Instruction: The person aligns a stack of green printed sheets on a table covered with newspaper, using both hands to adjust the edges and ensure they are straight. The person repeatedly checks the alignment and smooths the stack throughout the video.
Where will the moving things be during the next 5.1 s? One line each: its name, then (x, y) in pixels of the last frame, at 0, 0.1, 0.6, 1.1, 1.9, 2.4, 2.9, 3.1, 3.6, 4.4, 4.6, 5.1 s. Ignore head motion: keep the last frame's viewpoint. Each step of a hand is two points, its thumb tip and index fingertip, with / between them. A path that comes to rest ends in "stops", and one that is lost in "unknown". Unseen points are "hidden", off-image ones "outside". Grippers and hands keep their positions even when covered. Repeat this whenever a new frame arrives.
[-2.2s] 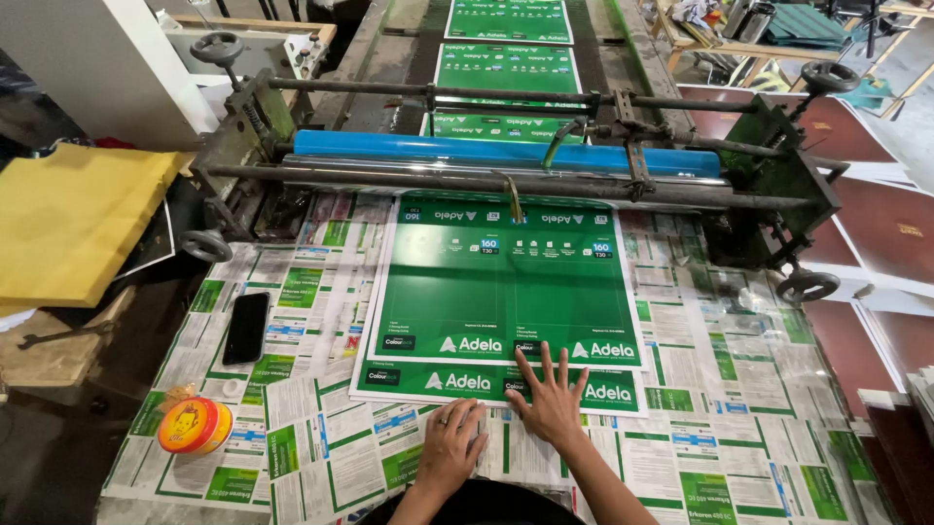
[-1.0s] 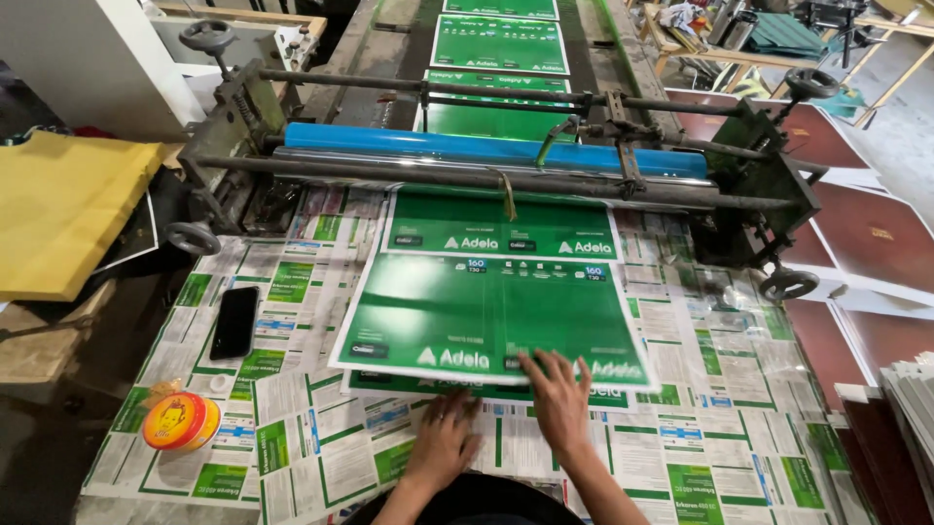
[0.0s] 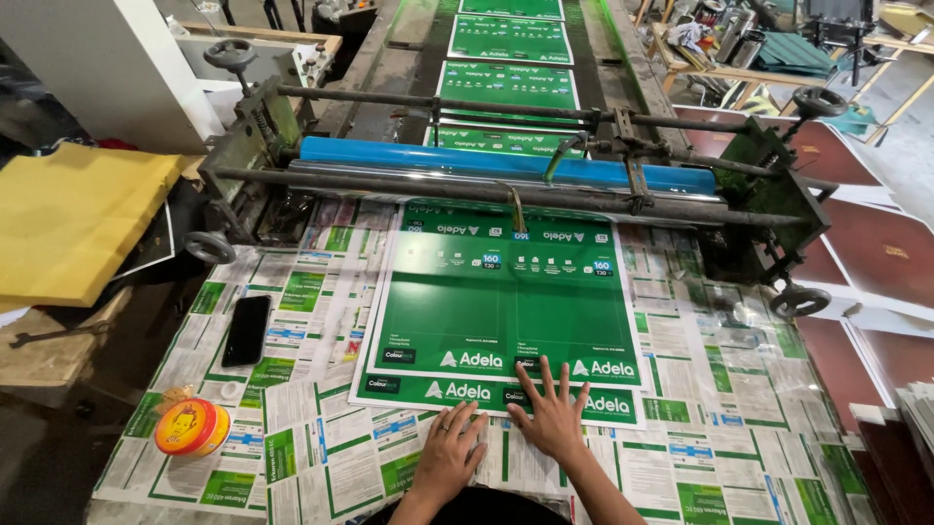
green printed sheet: (506, 295) (506, 290) (490, 291) (500, 85) stops
green printed sheet: (496, 395) (496, 395) (496, 395) (492, 352) (503, 315) (508, 303) (515, 285) (498, 138) stops
green printed sheet: hidden hidden hidden hidden (498, 393) (498, 393) (498, 393) (498, 393) (477, 354) (499, 306) (501, 296) (505, 286)
left hand: (485, 444)/(484, 415) (484, 445)/(484, 415) (469, 420)/(466, 392) (472, 415)/(478, 396) (485, 444)/(476, 406) (482, 444)/(472, 408) (461, 417)/(463, 398) (450, 410)/(460, 396) (480, 450)/(474, 421) (478, 442)/(475, 414) (478, 442)/(475, 414) (474, 423)/(465, 394)
right hand: (508, 406)/(519, 366) (508, 401)/(519, 362) (511, 378)/(523, 341) (548, 394)/(525, 366) (503, 431)/(516, 387) (506, 422)/(520, 378) (510, 386)/(525, 347) (499, 424)/(513, 372) (539, 397)/(528, 374) (501, 417)/(515, 375) (502, 411)/(516, 368) (508, 385)/(521, 347)

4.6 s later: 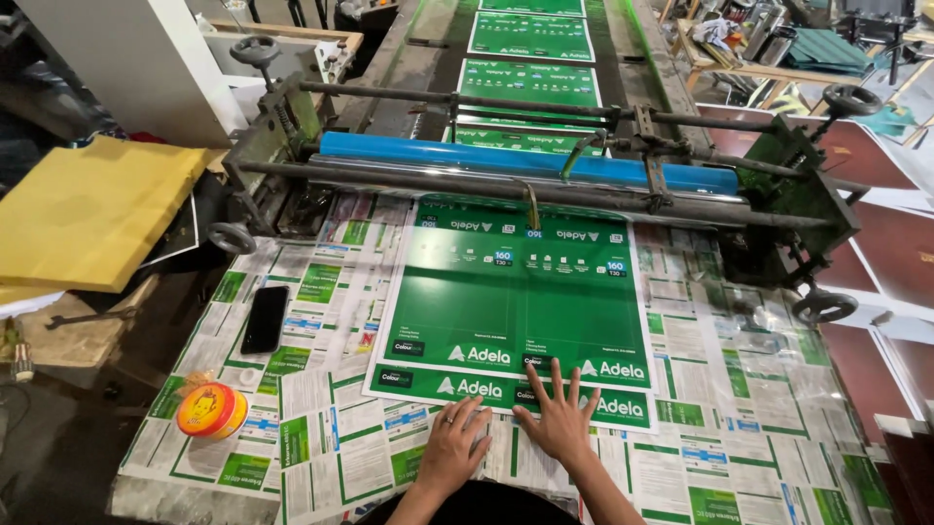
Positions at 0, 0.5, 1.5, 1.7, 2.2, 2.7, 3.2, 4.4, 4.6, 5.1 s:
green printed sheet: (518, 292) (522, 282) (518, 74) stops
green printed sheet: (509, 394) (509, 394) (511, 333) (514, 329) (524, 299) (525, 286) (510, 126) stops
green printed sheet: hidden hidden hidden hidden (510, 384) (510, 384) (510, 384) (508, 302) (513, 285) (521, 273)
left hand: (489, 438)/(487, 410) (486, 419)/(478, 389) (491, 433)/(487, 407) (488, 433)/(488, 410) (488, 433)/(489, 409) (489, 433)/(489, 409) (474, 413)/(475, 385) (486, 429)/(484, 405) (486, 427)/(484, 405) (476, 410)/(480, 389)
right hand: (514, 408)/(530, 366) (522, 383)/(536, 345) (535, 416)/(540, 372) (512, 435)/(532, 389) (517, 420)/(536, 377) (518, 395)/(537, 353) (509, 412)/(525, 361) (516, 418)/(529, 378) (516, 411)/(530, 372) (520, 382)/(533, 345)

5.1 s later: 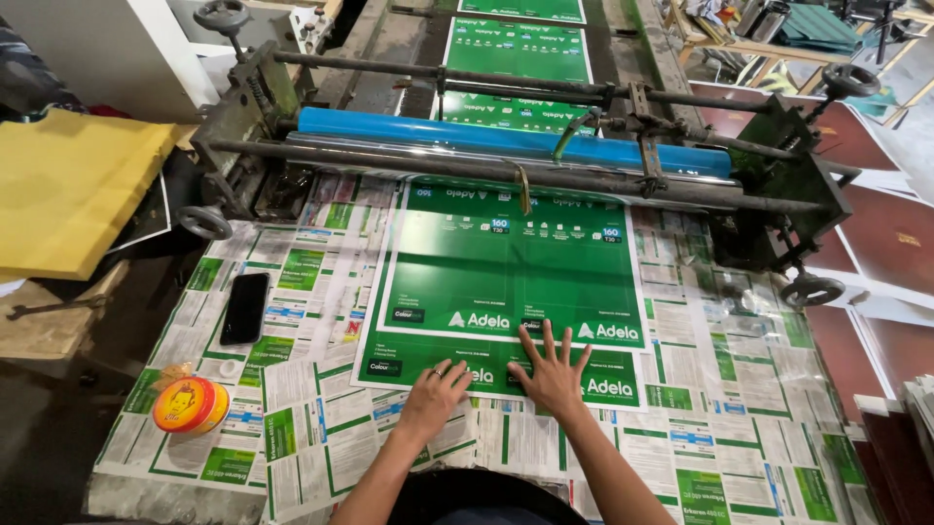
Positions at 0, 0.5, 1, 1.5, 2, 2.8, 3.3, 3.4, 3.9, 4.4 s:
green printed sheet: (514, 262) (529, 96) stops
green printed sheet: (499, 367) (504, 338) (506, 313) (506, 288) (510, 271) (521, 224) stops
green printed sheet: hidden (499, 375) (499, 375) (499, 375) (499, 375) (499, 375) (499, 375) (499, 375) (509, 297) (510, 284)
left hand: (465, 396)/(469, 374) (454, 380)/(472, 356) (486, 421)/(480, 391) (486, 420)/(480, 391) (486, 420)/(480, 391) (462, 396)/(469, 376) (471, 410)/(469, 377) (468, 405)/(469, 381) (484, 426)/(479, 387) (483, 422)/(478, 387)
right hand: (509, 366)/(522, 329) (515, 386)/(510, 361) (509, 397)/(522, 356) (508, 403)/(523, 362) (507, 394)/(522, 354) (496, 415)/(509, 357) (509, 419)/(510, 368) (512, 413)/(514, 371) (534, 375)/(523, 359) (503, 409)/(516, 367)

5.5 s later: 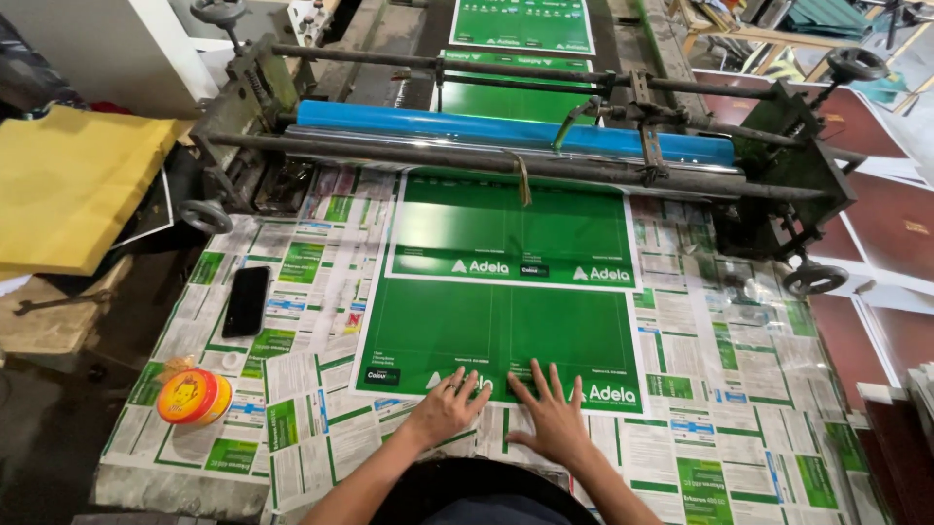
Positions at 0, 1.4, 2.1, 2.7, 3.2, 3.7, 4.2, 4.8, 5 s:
green printed sheet: (502, 344) (504, 313) (506, 272) (506, 246) outside stops
stack of green printed sheets: hidden hidden hidden hidden (803, 191) (803, 191) (424, 239) (447, 256) (455, 255)
left hand: (471, 402)/(486, 384) (493, 449)/(489, 403) (490, 450)/(482, 401) (489, 449)/(480, 401) (446, 433)/(455, 404) (366, 305)/(349, 281) (277, 268)/(240, 276) (278, 269)/(256, 283) (280, 274)/(260, 276)
right hand: (504, 443)/(510, 376) (555, 378)/(541, 356) (500, 394)/(515, 348) (500, 342)/(515, 301) (457, 386)/(465, 336) (616, 304)/(631, 293) (522, 342)/(531, 343) (561, 377)/(559, 369) (567, 352)/(564, 350)

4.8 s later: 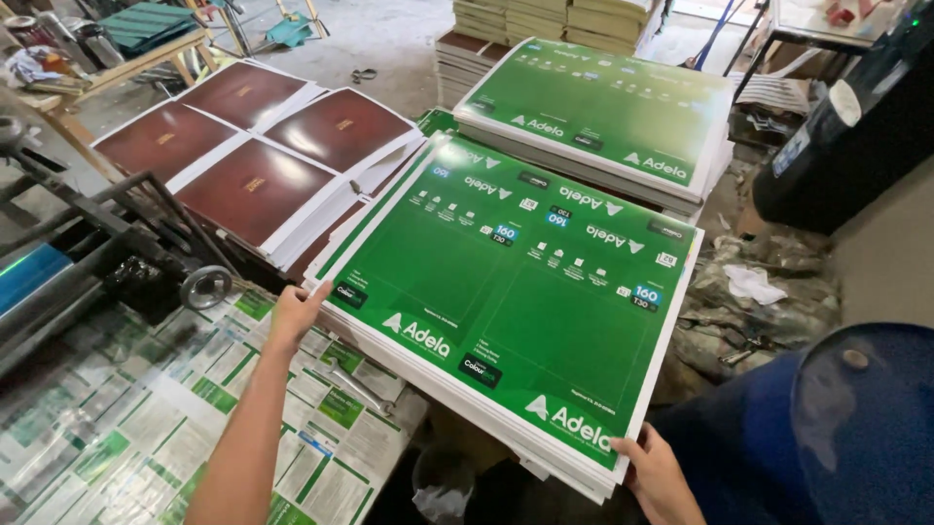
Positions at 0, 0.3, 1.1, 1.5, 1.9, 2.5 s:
stack of green printed sheets: (504, 292) (511, 291) (576, 348) (503, 358) (467, 329) (471, 295)
left hand: (330, 286)/(308, 297) (332, 294)/(312, 292) (360, 347)/(358, 345) (286, 348)/(284, 335) (323, 383)/(319, 375) (368, 358)/(351, 345)
right hand: (617, 433)/(613, 421) (624, 406)/(620, 401) unknown

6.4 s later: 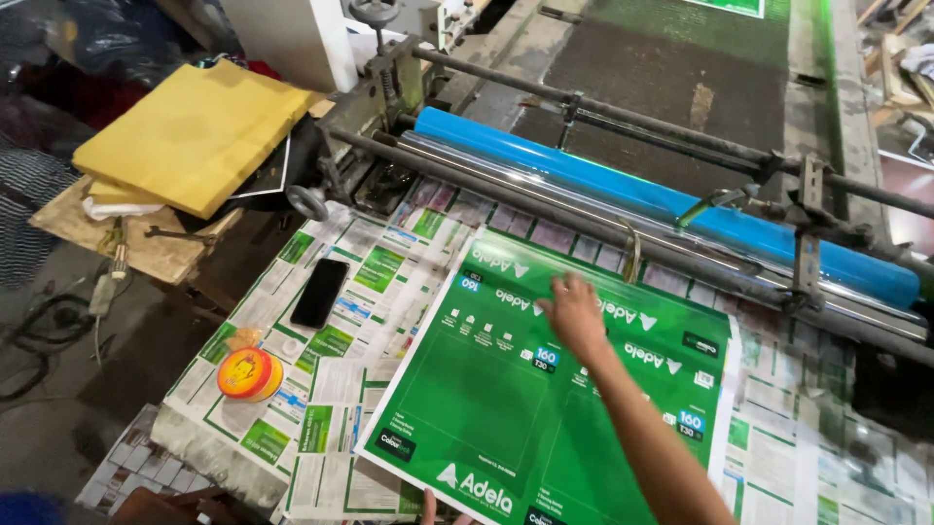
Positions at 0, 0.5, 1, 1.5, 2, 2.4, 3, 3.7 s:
green printed sheet: (555, 391) (543, 433) (524, 470) (558, 434) (582, 399) (594, 380) stops
green printed sheet: hidden hidden outside outside outside outside (551, 441) (566, 403)
right hand: (539, 303)/(557, 277) outside/(500, 474) (550, 485)/(536, 444) (522, 481)/(550, 441) (537, 428)/(569, 390) outside/(519, 486) (539, 523)/(543, 489) (516, 515)/(548, 472)

